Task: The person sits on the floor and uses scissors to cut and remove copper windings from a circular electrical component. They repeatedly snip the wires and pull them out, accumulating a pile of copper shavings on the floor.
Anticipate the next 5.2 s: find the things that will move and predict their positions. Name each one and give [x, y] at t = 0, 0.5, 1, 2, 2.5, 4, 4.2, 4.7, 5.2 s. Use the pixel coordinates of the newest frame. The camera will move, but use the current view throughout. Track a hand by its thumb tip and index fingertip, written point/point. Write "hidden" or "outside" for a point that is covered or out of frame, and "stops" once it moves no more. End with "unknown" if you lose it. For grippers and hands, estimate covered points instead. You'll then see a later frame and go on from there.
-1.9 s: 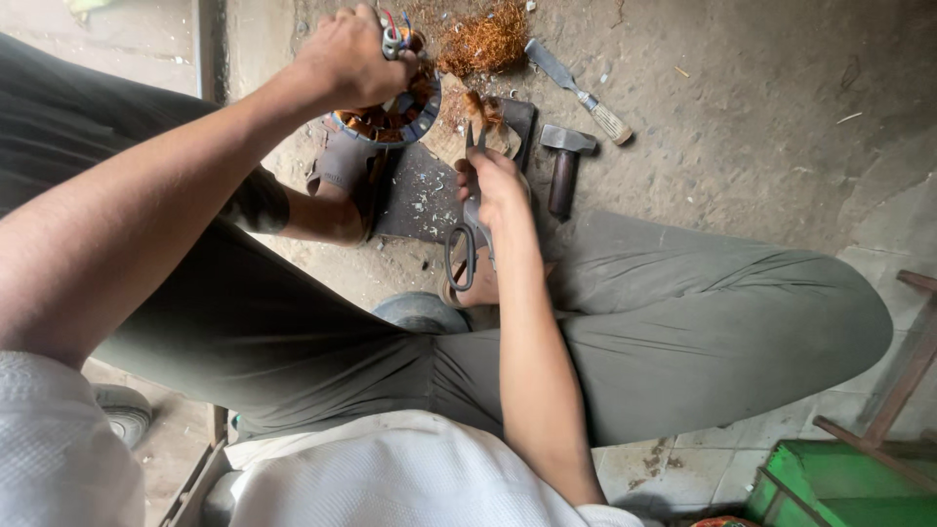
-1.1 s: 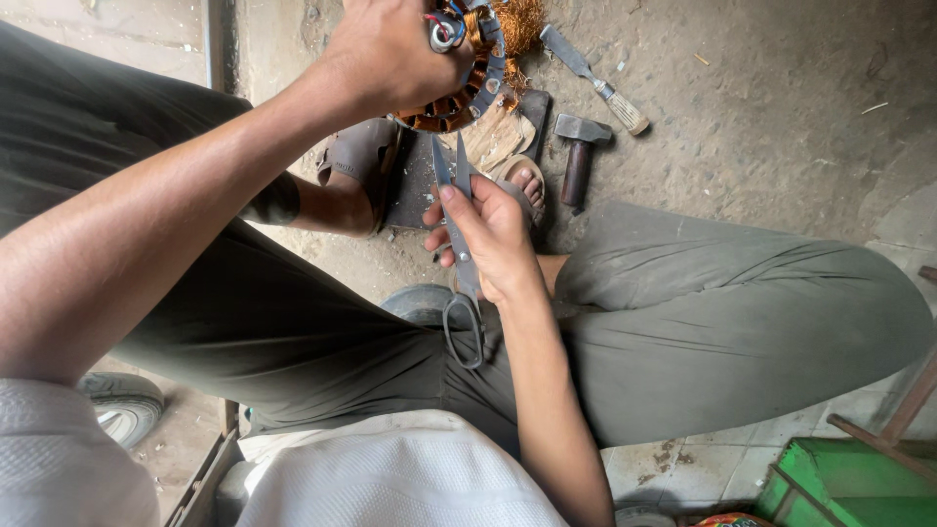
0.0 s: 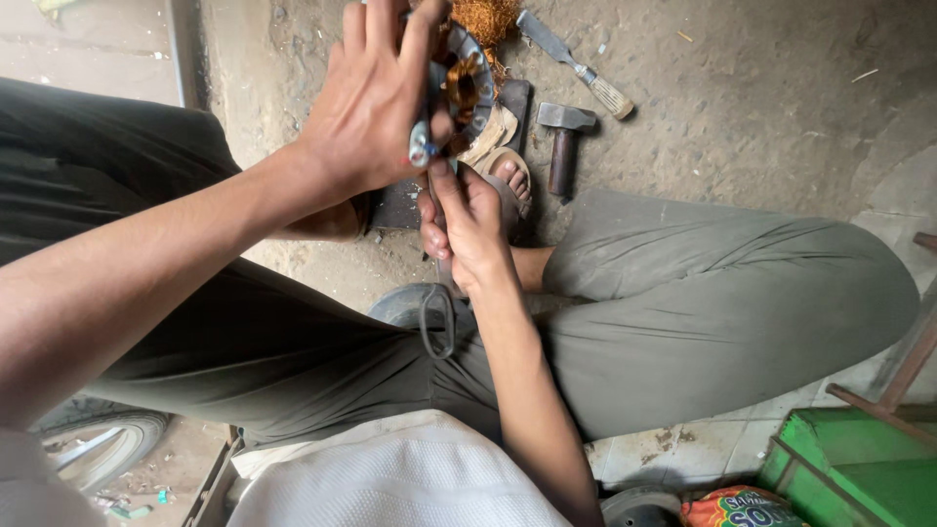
round motor stator with copper windings: [444, 91] [379, 64] [429, 10] [378, 15] [376, 28] [426, 108] [427, 114] [452, 133] [431, 85]
large metal scissors with black handles: [442, 256] [461, 224] [455, 209] [480, 145] [475, 144] [462, 308] [466, 305] [470, 277] [466, 245]
left hand: [433, 105]/outside [392, 62]/outside [424, 16]/outside [392, 39]/outside [391, 55]/outside [466, 85]/[485, 50] [475, 92]/[497, 51] [464, 128]/[498, 69] [440, 71]/[439, 7]
right hand: [440, 166]/[431, 186] [459, 140]/[445, 152] [462, 132]/[452, 136] [460, 80]/[494, 68] [467, 62]/[468, 69] [452, 251]/[431, 255] [455, 244]/[434, 250] [459, 223]/[441, 241] [465, 179]/[447, 196]

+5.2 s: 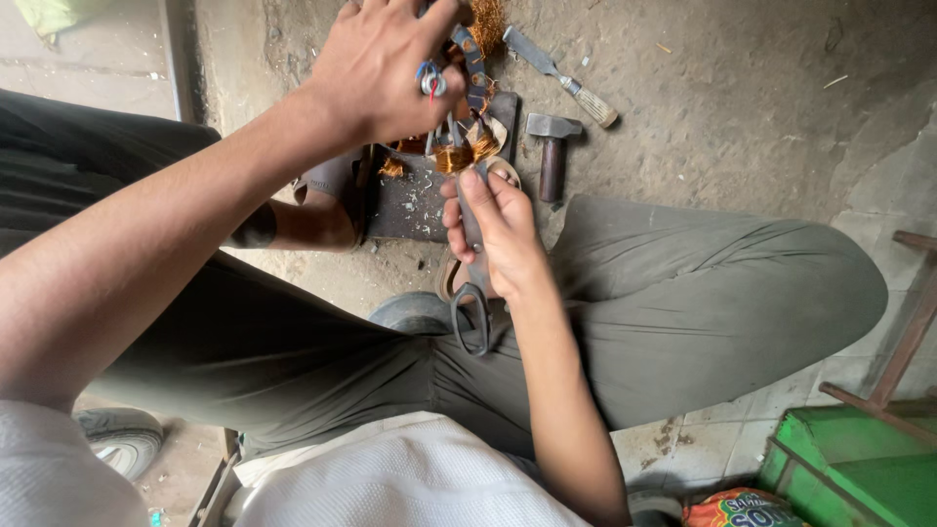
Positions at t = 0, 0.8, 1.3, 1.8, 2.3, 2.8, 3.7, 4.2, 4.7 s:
round motor stator with copper windings: [436, 88] [414, 42] [434, 58] [455, 74] [467, 71] [455, 72] [440, 6] [454, 19] [470, 32]
large metal scissors with black handles: [471, 242] [459, 228] [466, 237] [473, 232] [470, 223] [459, 221] [451, 224] [458, 192] [447, 186]
left hand: [446, 74]/[444, 14] [437, 23]/outside unknown
right hand: [470, 178]/[452, 195] [458, 164]/[443, 166] [455, 175]/[439, 179] [458, 165]/[442, 173] [462, 155]/[442, 178] [468, 155]/[446, 174] [445, 156]/[427, 167] [449, 107]/[430, 128] [451, 103]/[428, 132]

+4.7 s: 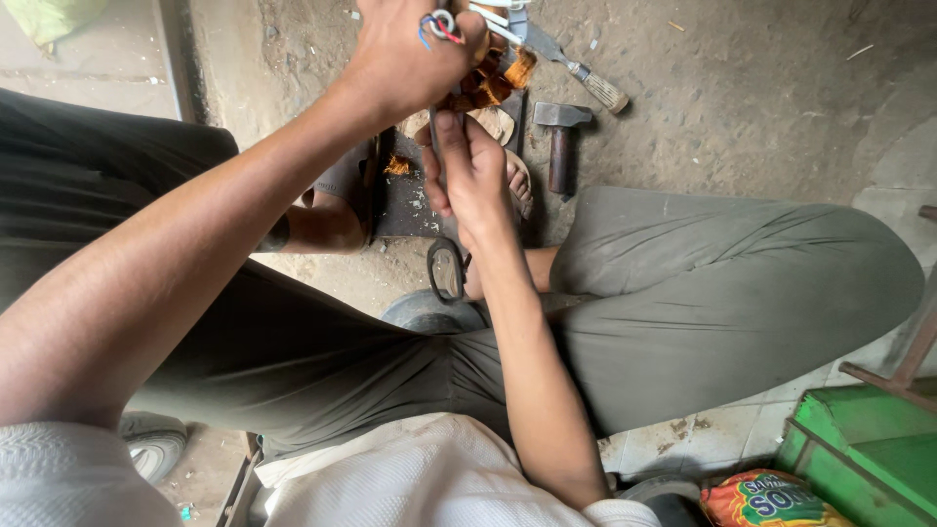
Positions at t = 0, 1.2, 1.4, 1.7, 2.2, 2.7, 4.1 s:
round motor stator with copper windings: [466, 41] [419, 55] [413, 49] [410, 48] [411, 67] [405, 70] [456, 123]
large metal scissors with black handles: [447, 198] [448, 190] [457, 191] [481, 173] [452, 157] [483, 157] [497, 207]
left hand: [471, 33]/[463, 50] [425, 66]/outside [416, 52]/outside [418, 51]/outside [424, 77]/[384, 30] [414, 68]/[371, 27] [462, 112]/[384, 33]
right hand: [449, 115]/[426, 144] [433, 129]/[428, 153] [460, 117]/[453, 133] [468, 106]/[474, 109] [441, 107]/[444, 105] [465, 91]/[473, 111] [517, 124]/[507, 116]

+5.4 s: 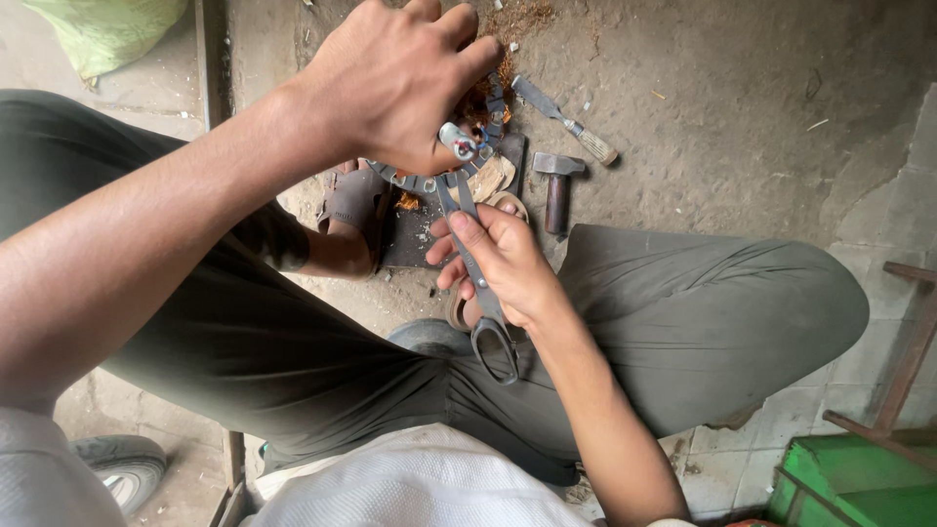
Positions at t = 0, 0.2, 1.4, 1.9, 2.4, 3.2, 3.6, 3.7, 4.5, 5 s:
round motor stator with copper windings: [444, 124] [448, 141] [455, 170] [445, 158] [455, 148] [420, 113] [447, 142] [457, 148] [448, 126] [468, 143]
large metal scissors with black handles: [477, 274] [474, 273] [464, 279] [467, 269] [474, 249] [513, 255] [550, 234] [563, 226] [572, 205] [638, 150]
left hand: [451, 136]/[467, 44] [453, 149]/[468, 67] [443, 203]/[473, 107] [453, 156]/[483, 97] [426, 180]/[481, 96] [421, 126]/[457, 62] [445, 166]/[485, 84] [452, 176]/[494, 98] [423, 151]/[483, 59] [432, 163]/[541, 92]
right hand: [458, 214]/[439, 230] [456, 210]/[441, 235] [451, 235]/[438, 257] [446, 217]/[440, 228] [439, 206]/[440, 230] [484, 216]/[481, 235] [507, 198]/[515, 219] [507, 199]/[522, 218] [514, 182]/[524, 203] [539, 151]/[563, 156]

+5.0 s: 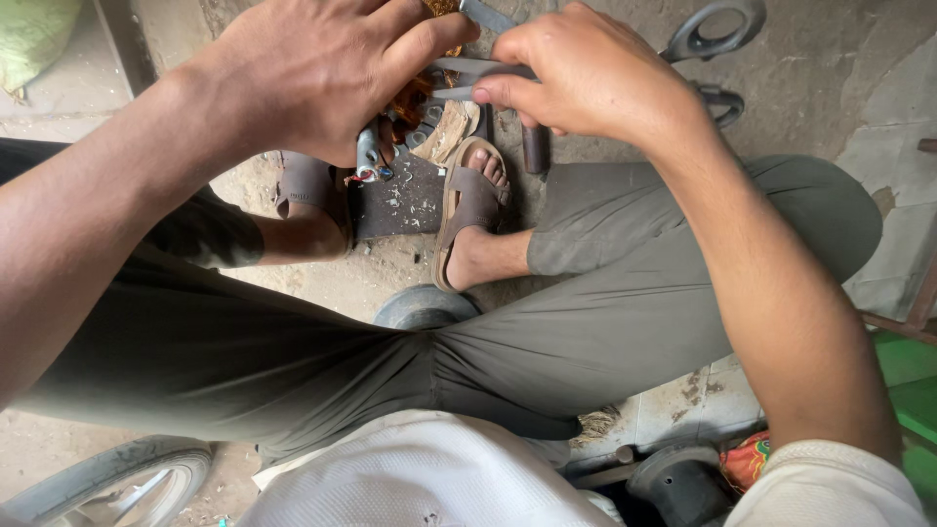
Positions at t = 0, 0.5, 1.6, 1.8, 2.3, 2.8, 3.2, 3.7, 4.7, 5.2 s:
round motor stator with copper windings: [395, 100] [404, 148] [378, 15] [384, 3] [393, 39] [396, 48] [394, 58] [415, 77] [417, 103] [363, 90]
large metal scissors with black handles: [600, 70] [571, 76] [458, 220] [431, 232] [444, 224] [447, 224] [459, 221] [463, 218] [462, 225] [462, 251]
left hand: [363, 130]/[465, 19] [408, 155]/[433, 87] outside outside [420, 22]/outside [412, 41]/outside [405, 74]/outside [374, 101]/outside [382, 149]/[416, 30] [412, 100]/[378, 27]
right hand: [483, 93]/[515, 93] [456, 131]/[468, 117] [451, 161]/[426, 158] [419, 171]/[400, 171] [420, 164]/[406, 178] [424, 156]/[410, 177] [429, 157]/[419, 180] [422, 156]/[419, 171] [424, 166]/[423, 173] [445, 196]/[430, 204]

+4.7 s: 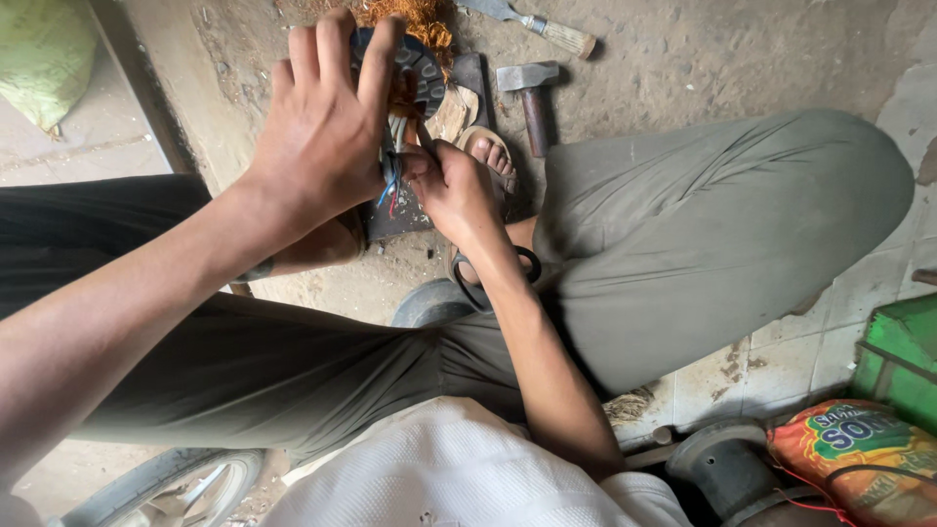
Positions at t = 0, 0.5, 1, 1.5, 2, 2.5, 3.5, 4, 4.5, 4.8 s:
round motor stator with copper windings: [389, 91] [334, 83] [357, 69] [384, 72] [356, 75] [365, 80] [382, 89] [383, 82] [329, 65] [315, 66]
large metal scissors with black handles: [457, 212] [454, 239] [432, 220] [436, 215] [426, 216] [405, 215] [422, 222] [410, 215] [428, 200] [438, 203]
left hand: [363, 143]/[376, 13] [383, 88]/[342, 15] [402, 69]/[375, 63] [435, 118]/[386, 36] [410, 83]/[371, 52] unknown
right hand: [411, 155]/[411, 162] [430, 184]/[417, 194] [396, 157]/[387, 175] [404, 153]/[397, 168] [393, 167]/[386, 174] [372, 160]/[362, 171] [402, 181]/[385, 175] [384, 163]/[386, 185] [407, 144]/[408, 180] [402, 145]/[406, 176]

